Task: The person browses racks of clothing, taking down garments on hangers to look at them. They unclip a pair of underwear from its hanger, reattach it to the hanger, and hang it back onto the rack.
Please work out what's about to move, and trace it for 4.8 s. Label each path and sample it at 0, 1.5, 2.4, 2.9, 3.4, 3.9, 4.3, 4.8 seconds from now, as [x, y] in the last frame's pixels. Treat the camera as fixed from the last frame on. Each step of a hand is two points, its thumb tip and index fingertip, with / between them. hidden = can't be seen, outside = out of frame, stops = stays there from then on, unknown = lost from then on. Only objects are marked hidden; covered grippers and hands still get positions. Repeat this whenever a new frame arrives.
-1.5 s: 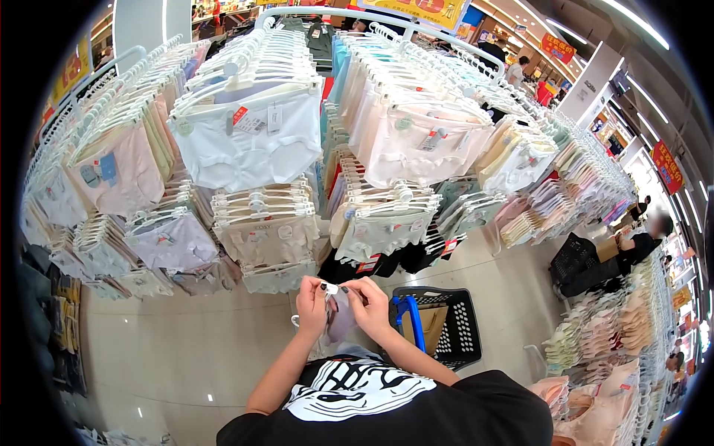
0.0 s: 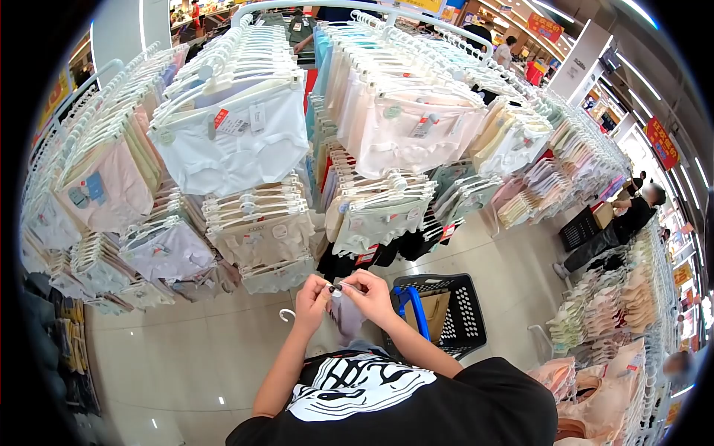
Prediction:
lavender underwear: [347, 316] [345, 317] [350, 311] [363, 296] [368, 298] [356, 288] [328, 295] [324, 299]
white plastic clip hanger: [312, 306] [299, 308] [328, 272] [343, 257] [355, 252] [347, 244] [321, 257] [319, 270]
left hand: [330, 288]/[328, 289] [334, 287]/[329, 282] [337, 319]/[335, 308] [322, 310]/[323, 311] [323, 310]/[316, 309] [289, 293]/[289, 289] [265, 289]/[265, 284] [264, 295]/[265, 290]
right hand: [344, 289]/[344, 284] [341, 300]/[348, 294] [369, 285]/[370, 278] [393, 272]/[396, 268] [412, 266]/[415, 265] [414, 257]/[414, 255] [388, 266]/[385, 261] [381, 268]/[378, 263]

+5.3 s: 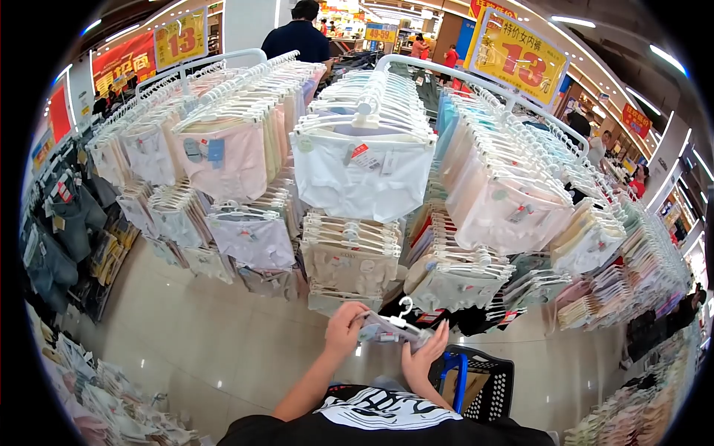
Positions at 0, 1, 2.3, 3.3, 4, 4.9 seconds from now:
lavender underwear: [390, 331] [402, 356] [393, 365] [383, 360] [411, 351] [383, 351]
white plastic clip hanger: [397, 321] [413, 347] [410, 355] [393, 340] [424, 349] [381, 330]
left hand: [361, 320]/[364, 314] [381, 330]/[386, 325] [378, 331]/[377, 332] [375, 329]/[375, 327] [391, 331]/[392, 328] [324, 304]/[329, 299]
right hand: [411, 343]/[444, 323] [404, 338]/[402, 323] [399, 339]/[401, 333] [393, 333]/[395, 333] [400, 342]/[404, 325] [425, 350]/[424, 344]

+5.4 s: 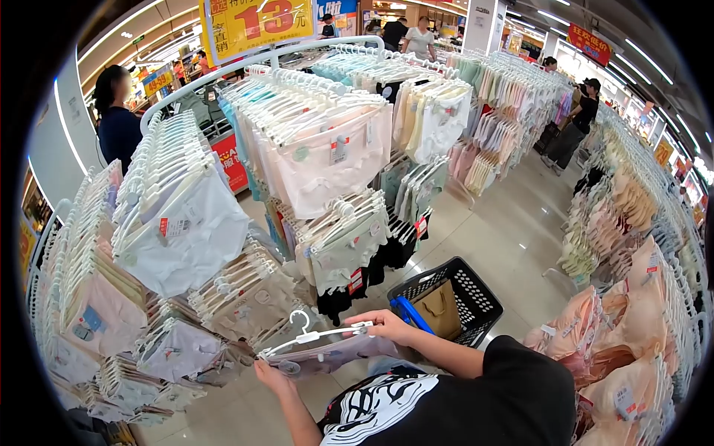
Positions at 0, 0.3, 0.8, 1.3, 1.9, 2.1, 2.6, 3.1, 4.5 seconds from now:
lavender underwear: [329, 355] [328, 349] [341, 341] [357, 350] [341, 354] [338, 354] [331, 355] [325, 357] [446, 231]
white plastic clip hanger: [309, 337] [305, 336] [318, 327] [336, 344] [316, 358] [315, 360] [309, 362] [302, 360] [429, 223]
black shopping basket with blue handle: [445, 306] [445, 306] [445, 306] [445, 306] [445, 306] [445, 306] [445, 306] [445, 306] [464, 279]
left hand: [257, 358]/[261, 350] [259, 363]/[262, 356] [286, 357]/[288, 356] [339, 342]/[338, 332] [327, 344]/[325, 340] [324, 345]/[322, 341] [320, 343]/[317, 340] [313, 346]/[305, 340] [418, 228]/[416, 225]
right hand: [363, 329]/[349, 324] [360, 325]/[360, 325] [366, 310]/[361, 301] [357, 332]/[351, 326] [339, 333]/[336, 331] [336, 333]/[331, 331] [329, 337]/[320, 333] [326, 346]/[323, 340] [443, 280]/[447, 272]

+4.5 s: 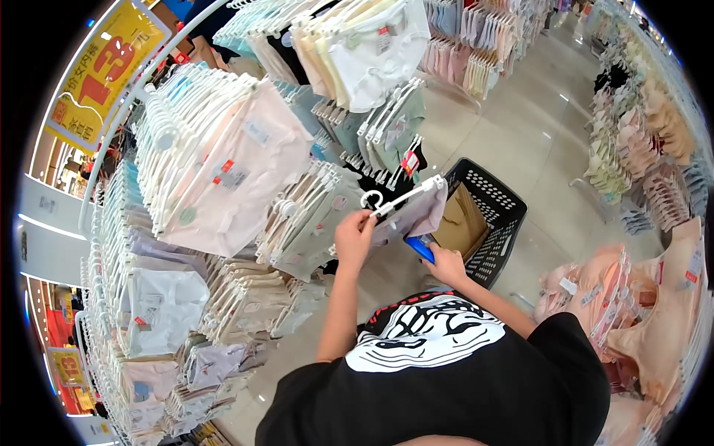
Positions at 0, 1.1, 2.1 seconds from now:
black shopping basket with blue handle: [469, 223] [467, 193] [467, 193]
left hand: [372, 219]/[369, 215] [348, 133]/[346, 136] [369, 90]/[365, 84]
right hand: [426, 261]/[431, 248] [352, 135]/[343, 115] [388, 94]/[387, 74]

